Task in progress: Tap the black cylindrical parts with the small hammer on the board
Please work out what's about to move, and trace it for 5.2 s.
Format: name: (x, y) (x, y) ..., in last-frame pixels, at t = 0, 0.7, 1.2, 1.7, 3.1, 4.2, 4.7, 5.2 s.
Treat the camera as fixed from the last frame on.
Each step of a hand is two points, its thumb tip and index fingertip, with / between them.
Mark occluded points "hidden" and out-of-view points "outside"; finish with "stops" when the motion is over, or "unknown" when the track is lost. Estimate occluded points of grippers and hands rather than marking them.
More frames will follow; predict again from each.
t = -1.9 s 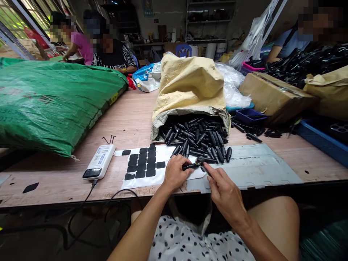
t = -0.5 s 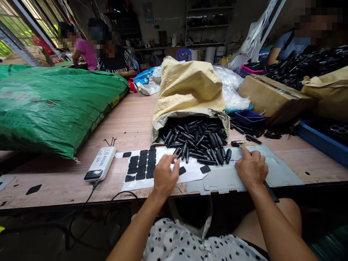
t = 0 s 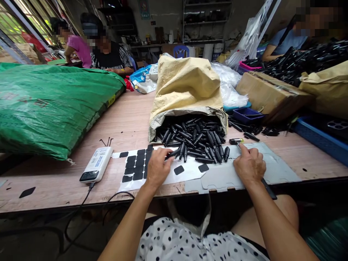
small hammer: (240, 147) (240, 149) (198, 171) (225, 160) (236, 144) (207, 166) (203, 170) (242, 145)
black cylindrical part: (172, 154) (190, 165) (186, 166) (190, 165) hidden hidden hidden hidden
black cylindrical part: (182, 149) (182, 149) (182, 149) (182, 149) (182, 150) (188, 166) stops
left hand: (172, 157)/(174, 153) (191, 170)/(192, 164) (190, 168)/(192, 163) (191, 168)/(192, 163) (182, 154)/(180, 150) (190, 168)/(190, 163) stops
right hand: (242, 156)/(241, 146) (238, 156)/(239, 146) (206, 177)/(198, 164) (227, 166)/(223, 152) (238, 149)/(237, 141) (212, 173)/(206, 161) (209, 177)/(201, 164) (244, 147)/(243, 141)

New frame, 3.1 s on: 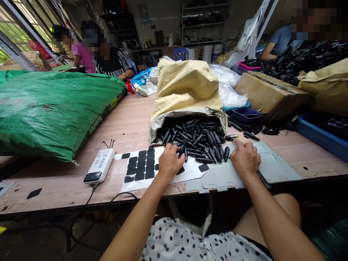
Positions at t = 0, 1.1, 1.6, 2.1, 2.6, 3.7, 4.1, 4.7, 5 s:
small hammer: (236, 144) (207, 165) (203, 169) (242, 144) (237, 143) (237, 143) (239, 144) (201, 167) (203, 168)
black cylindrical part: (182, 150) (188, 165) (188, 166) (189, 166) (204, 213) hidden hidden hidden hidden
black cylindrical part: hidden (174, 151) (174, 151) (174, 151) (174, 151) (191, 165) (190, 163) stops
left hand: (182, 154)/(180, 151) (190, 168)/(190, 163) (189, 168)/(190, 164) (190, 168)/(189, 165) (204, 219)/(198, 215) (192, 168)/(190, 165) stops
right hand: (238, 148)/(237, 141) (211, 172)/(205, 160) (208, 176)/(201, 163) (243, 146)/(242, 141) (237, 146)/(237, 140) (237, 146)/(237, 140) (236, 147)/(239, 137) (203, 173)/(198, 161) (206, 173)/(201, 161)

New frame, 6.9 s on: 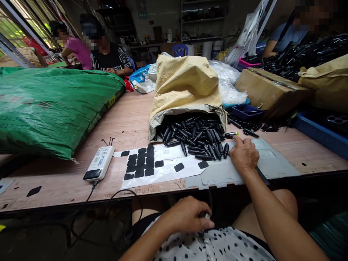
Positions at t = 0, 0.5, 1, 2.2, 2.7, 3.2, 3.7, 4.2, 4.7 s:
small hammer: (235, 140) (234, 140) (234, 140) (195, 161) (242, 139) (236, 140) (235, 140) (235, 140) (243, 140)
black cylindrical part: (184, 149) (180, 147) (181, 159) (184, 160) (185, 160) (200, 186) hidden hidden hidden
black cylindrical part: (204, 157) (204, 157) (204, 157) (204, 157) (204, 157) (204, 157) (204, 157) (204, 159) (190, 161)
left hand: (213, 230)/(213, 220) (180, 151)/(177, 151) (183, 162)/(181, 159) (187, 163)/(186, 159) (187, 164)/(186, 160) (201, 189)/(200, 186) (207, 204)/(206, 192) (201, 162)/(200, 158) (192, 164)/(189, 159)
right hand: (236, 144)/(235, 137) (236, 144)/(234, 137) (234, 143)/(235, 138) (200, 164)/(194, 154) (242, 143)/(241, 136) (236, 146)/(236, 138) (236, 145)/(235, 138) (236, 145)/(236, 138) (241, 142)/(243, 133)

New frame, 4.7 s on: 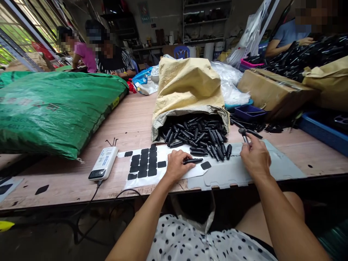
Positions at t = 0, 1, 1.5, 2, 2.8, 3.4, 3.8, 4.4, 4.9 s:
small hammer: (246, 140) (210, 160) (241, 142) (241, 141) (241, 141) (240, 141) (240, 141) (244, 140) (204, 163)
black cylindrical part: (193, 161) (193, 161) (193, 161) (217, 232) hidden hidden hidden hidden hidden
black cylindrical part: (177, 145) (177, 145) (177, 145) (177, 145) (178, 144) (178, 142) (189, 153) (191, 161) (192, 162)
left hand: (194, 165)/(192, 159) (194, 165)/(192, 160) (194, 164)/(193, 160) (212, 224)/(211, 227) (155, 132)/(175, 129) (180, 145)/(179, 143) (188, 153)/(187, 153) (193, 164)/(191, 159) (193, 165)/(193, 159)
right hand: (244, 143)/(246, 133) (212, 164)/(207, 154) (244, 145)/(241, 138) (242, 146)/(241, 138) (241, 147)/(241, 139) (241, 146)/(241, 138) (241, 145)/(241, 138) (245, 144)/(244, 136) (207, 169)/(201, 158)

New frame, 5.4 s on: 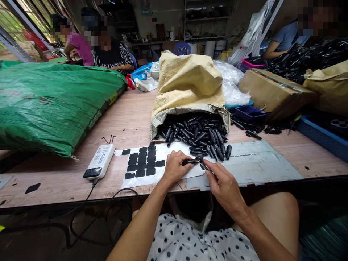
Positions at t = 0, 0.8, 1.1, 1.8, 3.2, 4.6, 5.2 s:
small hammer: (205, 166) (239, 142) (239, 142) (239, 142) (238, 142) (201, 170) (245, 145)
black cylindrical part: (190, 162) (195, 165) (200, 214) hidden hidden hidden hidden
black cylindrical part: hidden (177, 144) (177, 144) (177, 143) (198, 164) (189, 165) (194, 165)
left hand: (193, 164)/(193, 159) (198, 167)/(198, 167) (204, 223)/(204, 218) (178, 148)/(175, 149) (149, 146)/(167, 142) (195, 168)/(193, 165) (194, 168)/(193, 165)
right hand: (211, 171)/(204, 159) (239, 148)/(238, 140) (239, 147)/(239, 140) (239, 147)/(239, 140) (239, 147)/(239, 140) (208, 173)/(200, 163) (247, 150)/(245, 140)

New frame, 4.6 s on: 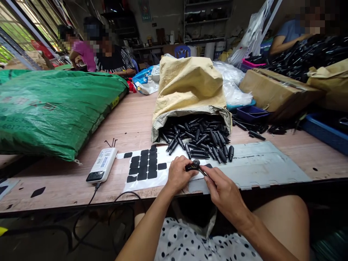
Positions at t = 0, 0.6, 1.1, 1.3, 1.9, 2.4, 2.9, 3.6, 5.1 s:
small hammer: (203, 173) (248, 146) (243, 144) (243, 144) (242, 144) (243, 144) (240, 146) (211, 167) (241, 142)
black cylindrical part: (191, 167) (196, 168) (197, 170) (219, 231) hidden hidden hidden hidden hidden
black cylindrical part: (173, 148) (173, 148) (173, 148) (173, 148) (174, 146) (195, 164) (196, 166) (194, 165) hidden
left hand: (197, 171)/(195, 168) (196, 171)/(195, 167) (192, 169)/(197, 177) (211, 228)/(210, 229) (177, 148)/(174, 147) (192, 167)/(192, 165) (196, 170)/(195, 165) (195, 169)/(194, 165) (207, 232)/(208, 220)
right hand: (210, 176)/(202, 165) (250, 151)/(248, 141) (245, 150)/(244, 141) (246, 150)/(244, 141) (246, 150)/(244, 142) (246, 150)/(244, 142) (239, 150)/(239, 140) (214, 174)/(207, 161) (243, 146)/(242, 139)

